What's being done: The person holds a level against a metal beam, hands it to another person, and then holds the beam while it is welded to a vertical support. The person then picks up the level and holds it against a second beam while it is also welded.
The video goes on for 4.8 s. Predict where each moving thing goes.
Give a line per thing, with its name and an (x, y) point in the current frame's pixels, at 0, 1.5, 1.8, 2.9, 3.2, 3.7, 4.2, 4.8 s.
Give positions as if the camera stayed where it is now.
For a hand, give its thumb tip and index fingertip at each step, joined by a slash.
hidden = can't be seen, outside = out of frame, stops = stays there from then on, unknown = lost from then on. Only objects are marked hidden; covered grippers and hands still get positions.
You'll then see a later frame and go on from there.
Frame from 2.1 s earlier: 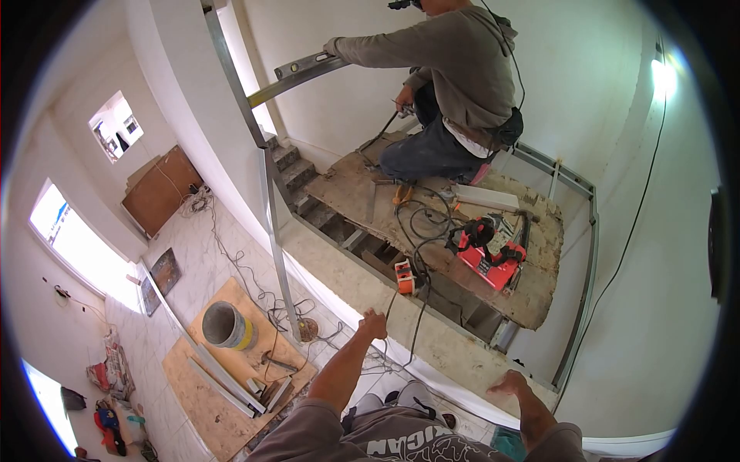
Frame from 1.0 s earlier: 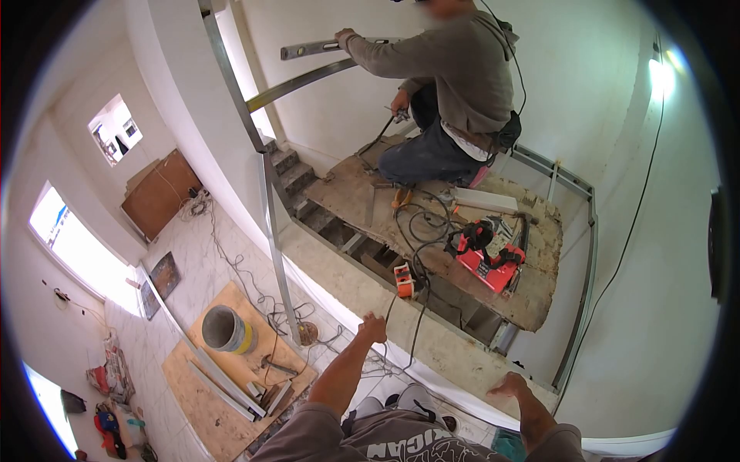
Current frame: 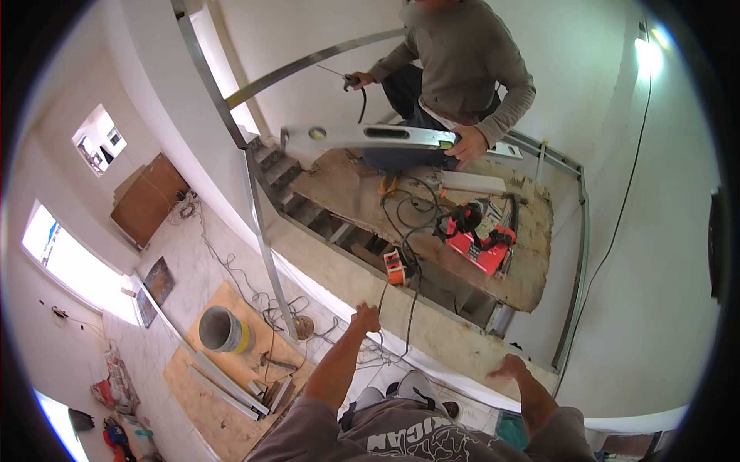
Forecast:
long silver spirit level: (414, 139) (428, 233) (464, 211) (532, 263) (524, 289) (578, 385) outside (507, 411)
left hand: (372, 323)/(371, 309) (425, 297)/(417, 274) (434, 311)/(427, 280) (500, 338)/(497, 308) (455, 356)/(455, 329) (381, 372)/(380, 365) (356, 379)/(355, 376) (324, 408)/(322, 406)
right hand: (489, 379)/(505, 364) (490, 380)/(505, 368) (490, 373)/(505, 362) (527, 274)/(526, 282) (527, 295)/(531, 305) (581, 418)/(578, 425) unknown

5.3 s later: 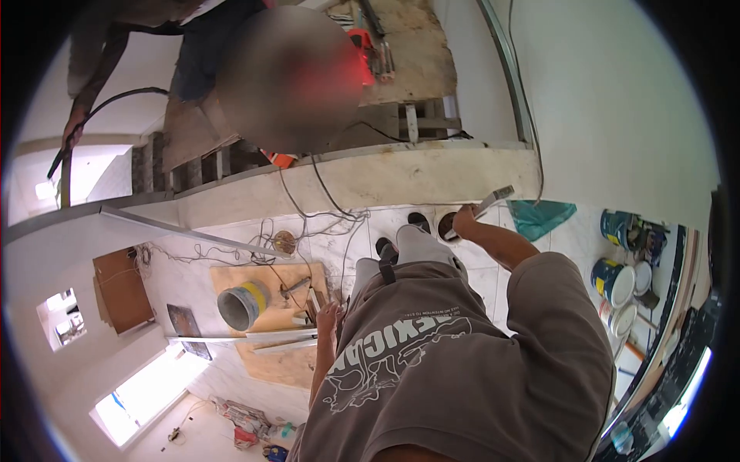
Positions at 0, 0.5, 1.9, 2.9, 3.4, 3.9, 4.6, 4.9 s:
left hand: (338, 304)/(337, 302) (336, 287)/(338, 287) (283, 201)/(293, 212) (312, 210)/(300, 210) stops
right hand: (464, 230)/(465, 225) (456, 225)/(460, 220) (427, 166)/(435, 151) (423, 183)/(431, 161) stops

